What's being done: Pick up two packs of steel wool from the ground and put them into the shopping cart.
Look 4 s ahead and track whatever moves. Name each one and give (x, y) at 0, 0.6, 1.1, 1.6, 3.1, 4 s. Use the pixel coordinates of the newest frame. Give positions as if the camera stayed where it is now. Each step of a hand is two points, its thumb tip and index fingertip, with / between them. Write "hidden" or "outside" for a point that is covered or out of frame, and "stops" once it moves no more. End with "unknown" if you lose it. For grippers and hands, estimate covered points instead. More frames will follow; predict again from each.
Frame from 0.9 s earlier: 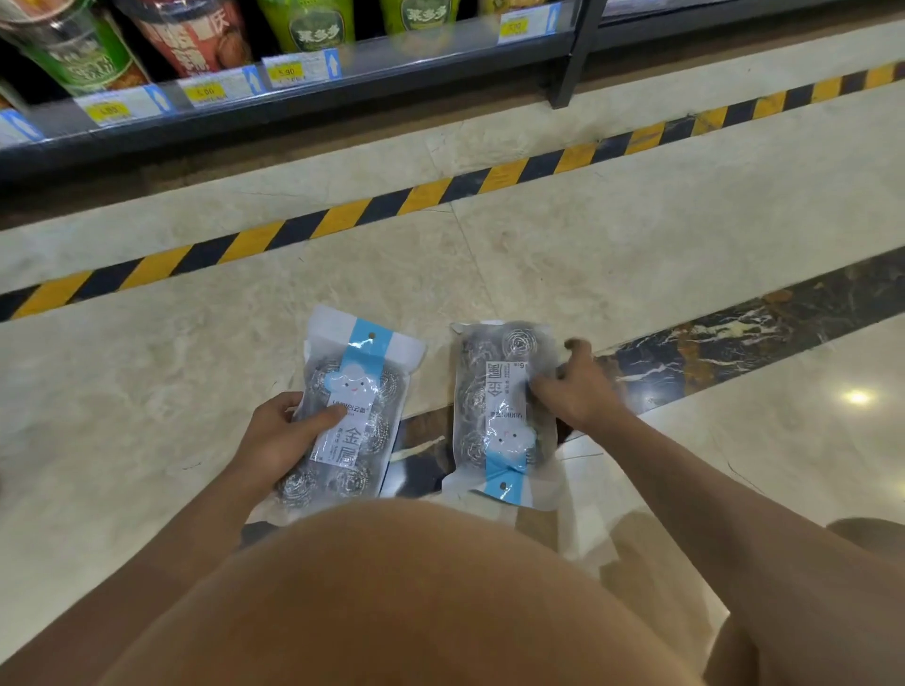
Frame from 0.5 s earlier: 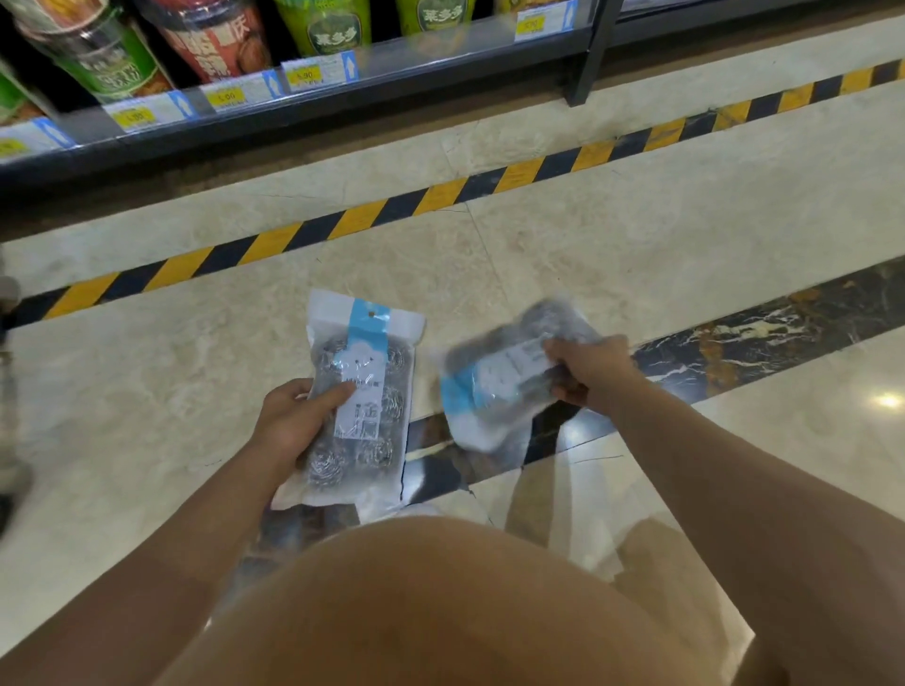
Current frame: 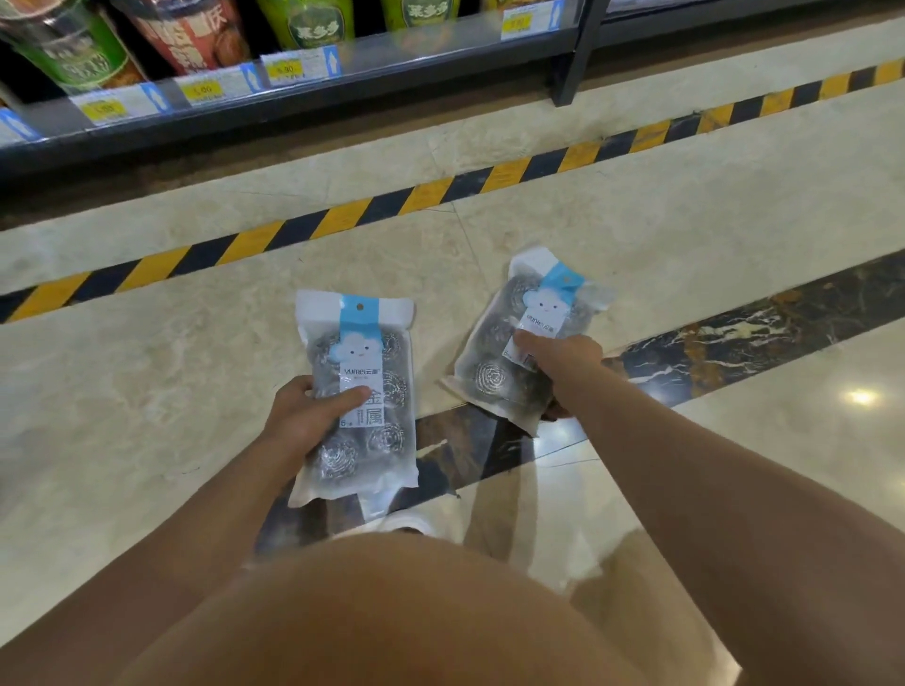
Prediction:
steel wool pack with blue and white label: (358, 396) (275, 385) hidden hidden hidden hidden
steel wool pack with blue and white label: (526, 339) (586, 373) hidden hidden hidden hidden
left hand: (368, 392)/(344, 385) (283, 375)/(265, 373) unknown
right hand: (509, 322)/(560, 356) (561, 390)/(569, 375) unknown

